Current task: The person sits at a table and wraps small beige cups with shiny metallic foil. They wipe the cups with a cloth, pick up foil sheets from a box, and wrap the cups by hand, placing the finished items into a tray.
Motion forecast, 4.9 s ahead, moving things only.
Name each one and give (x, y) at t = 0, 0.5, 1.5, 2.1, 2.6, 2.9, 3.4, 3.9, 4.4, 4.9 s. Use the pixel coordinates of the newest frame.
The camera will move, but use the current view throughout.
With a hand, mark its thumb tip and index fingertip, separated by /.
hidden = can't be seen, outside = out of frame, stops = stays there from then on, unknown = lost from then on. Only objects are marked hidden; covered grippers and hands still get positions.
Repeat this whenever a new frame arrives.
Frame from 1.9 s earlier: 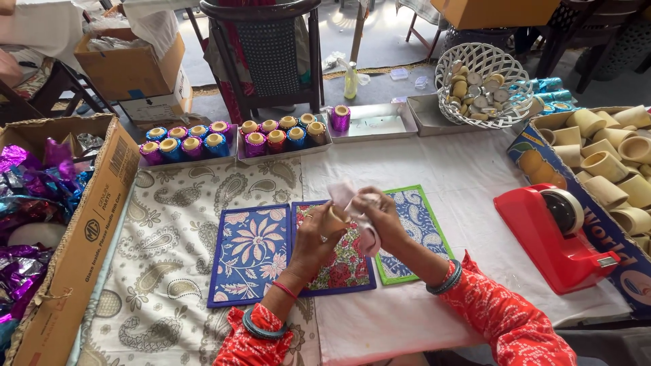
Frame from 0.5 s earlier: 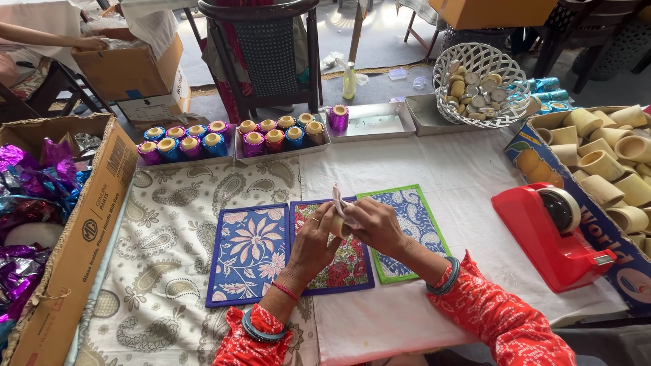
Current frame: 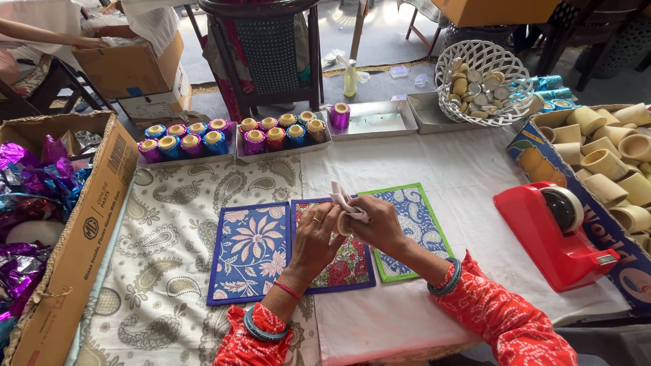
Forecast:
beige cylindrical cup: (343, 222) (324, 214) (334, 212) (311, 204) (311, 202) (327, 215) (326, 221) (323, 222) (321, 217) (338, 212)
pale pink wiping cloth: (345, 202) (331, 206) (343, 204) (332, 218) (346, 221) (347, 233) (340, 215) (337, 216) (338, 207) (365, 236)
left hand: (348, 233)/(337, 206) (332, 216)/(327, 201) (338, 222)/(332, 204) (298, 202)/(319, 199) (324, 211)/(308, 194) (336, 227)/(330, 199) (311, 215)/(330, 227) (309, 209)/(329, 223) (306, 205)/(326, 226) (343, 227)/(333, 202)
right hand: (345, 218)/(349, 203) (331, 237)/(334, 199) (333, 231)/(340, 196) (339, 232)/(326, 218) (350, 219)/(341, 206) (335, 229)/(336, 209) (334, 239)/(339, 223) (333, 239)/(335, 227) (339, 234)/(331, 221) (354, 218)/(348, 207)

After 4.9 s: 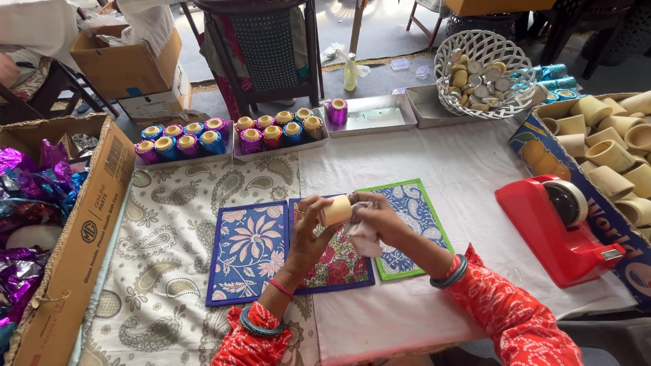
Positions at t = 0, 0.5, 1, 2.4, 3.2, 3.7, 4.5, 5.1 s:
beige cylindrical cup: (337, 210) (331, 215) (337, 216) (336, 222) (327, 207) (335, 216) (351, 226) (333, 215)
pale pink wiping cloth: (364, 234) (349, 220) (355, 232) (350, 222) (357, 245) (356, 238) (368, 244) (364, 256)
left hand: (341, 225)/(331, 200) (316, 206)/(336, 210) (333, 220)/(333, 196) (331, 216)/(341, 210) (320, 212)/(320, 194) (349, 228)/(336, 200) (359, 236)/(346, 210) (318, 206)/(336, 202)
right hand: (353, 216)/(347, 205) (351, 210)/(340, 189) (352, 211)/(341, 196) (348, 219)/(344, 206) (343, 226)/(341, 209) (345, 220)/(349, 215) (354, 204)/(353, 208) (344, 220)/(343, 212)

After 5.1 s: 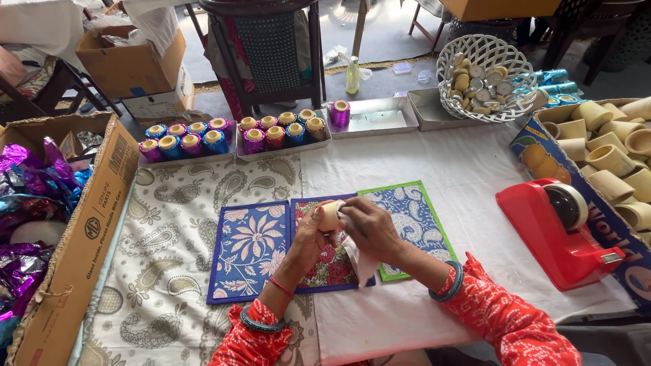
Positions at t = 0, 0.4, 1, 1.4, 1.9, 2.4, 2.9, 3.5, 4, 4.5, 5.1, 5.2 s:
beige cylindrical cup: (332, 216) (327, 217) (338, 222) (321, 210) (334, 210) (334, 210) (330, 209) (329, 211) (314, 205) (326, 213) stops
pale pink wiping cloth: (362, 257) (361, 258) (357, 246) (339, 251) (343, 248) (351, 247) (349, 248) (350, 251) (351, 259) (356, 250) stops
left hand: (317, 207)/(335, 203) (313, 206)/(329, 207) (350, 238)/(335, 206) (328, 214)/(323, 196) (337, 218)/(329, 196) (336, 223)/(328, 193) (338, 223)/(332, 205) (327, 214)/(331, 204) (302, 203)/(320, 200) (343, 224)/(325, 200) (340, 228)/(328, 195) (337, 223)/(328, 198)
right hand: (343, 221)/(341, 213) (344, 233)/(339, 223) (356, 217)/(343, 208) (337, 223)/(335, 192) (336, 225)/(340, 199) (336, 227)/(337, 202) (336, 232)/(337, 200) (340, 227)/(340, 202) (336, 231)/(328, 206) (346, 214)/(348, 206) (337, 227)/(340, 217) (341, 219)/(342, 213)

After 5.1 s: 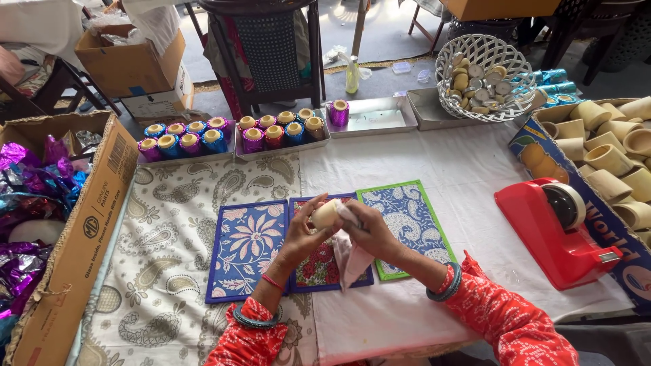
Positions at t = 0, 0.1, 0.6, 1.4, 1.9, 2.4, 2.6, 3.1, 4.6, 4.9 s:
pale pink wiping cloth: (351, 254) (350, 249) (349, 251) (355, 257) (354, 251) (357, 263) (357, 246) (357, 257) (358, 271) (357, 275)
left hand: (339, 227)/(327, 194) (336, 222)/(327, 197) (331, 215)/(327, 195) (310, 202)/(324, 212) (325, 212)/(322, 188) (328, 216)/(325, 192) (314, 207)/(316, 187) (321, 208)/(334, 202) (316, 218)/(312, 197) (341, 233)/(322, 194)
right hand: (336, 226)/(339, 217) (339, 218)/(341, 212) (337, 224)/(344, 219) (335, 236)/(335, 213) (347, 220)/(343, 220) (347, 222)/(345, 218) (359, 205)/(349, 203) (352, 212)/(342, 204) (340, 227)/(339, 188) (349, 281)/(333, 246)

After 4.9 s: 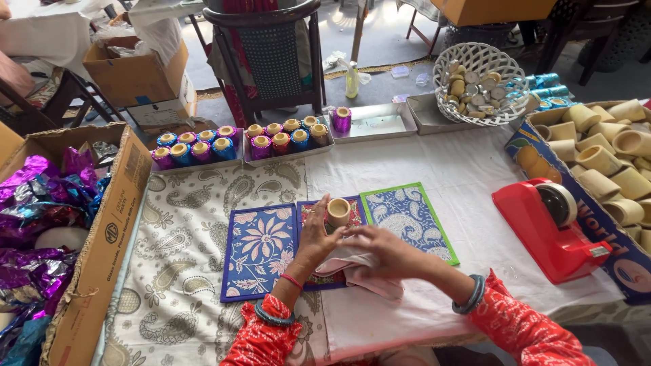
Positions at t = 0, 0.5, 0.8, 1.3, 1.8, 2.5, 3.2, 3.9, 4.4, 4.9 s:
beige cylindrical cup: (339, 212) (339, 207) (352, 211) (337, 211) (338, 215) (340, 218) stops
pale pink wiping cloth: (361, 268) (381, 215) (378, 225) (472, 207) (476, 216) stops
left hand: (345, 230)/(326, 193) (342, 212)/(324, 185) (357, 222)/(340, 185) (349, 220)/(327, 190) (350, 226)/(331, 197) (351, 230)/(332, 199) (347, 233)/(328, 203) stops
right hand: (354, 274)/(338, 241) (380, 211)/(373, 199) (375, 211)/(370, 202) (432, 226)/(435, 208) (403, 183)/(407, 180) (420, 218)/(421, 203) outside outside outside outside

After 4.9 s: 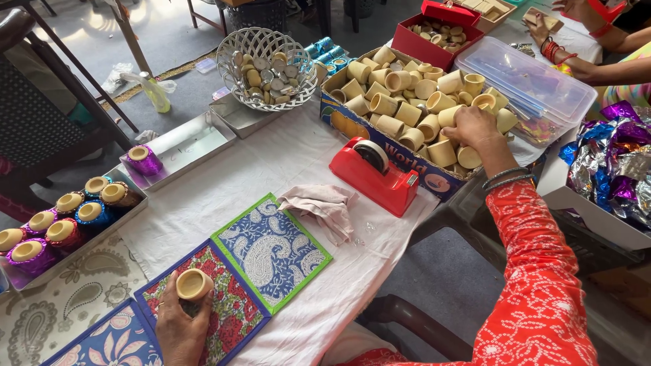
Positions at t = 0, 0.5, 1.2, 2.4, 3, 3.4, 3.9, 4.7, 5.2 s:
beige cylindrical cup: (193, 288) (192, 287) (192, 287) (178, 291) stops
pale pink wiping cloth: (319, 207) (319, 207) (319, 207) (319, 207) (304, 247) (287, 301) (270, 313) (285, 287) (282, 299)
small round beige cap: hidden hidden hidden (251, 274) (248, 277) (244, 284) (236, 278) (237, 289) (243, 284)
left hand: (211, 293)/(173, 274) (211, 294)/(172, 274) (209, 291)/(170, 273) (258, 289)/(244, 267) (257, 287)/(240, 273) (250, 287)/(244, 277) (240, 283)/(232, 261) (221, 284)/(252, 276) (251, 293)/(239, 267)
right hand: (443, 132)/(458, 134) (445, 131)/(457, 129) (443, 130)/(454, 127) (261, 266)/(270, 266) (291, 230)/(273, 225) (248, 280)/(252, 283) (246, 294)/(246, 285) (258, 281)/(253, 271) (250, 282)/(250, 274)

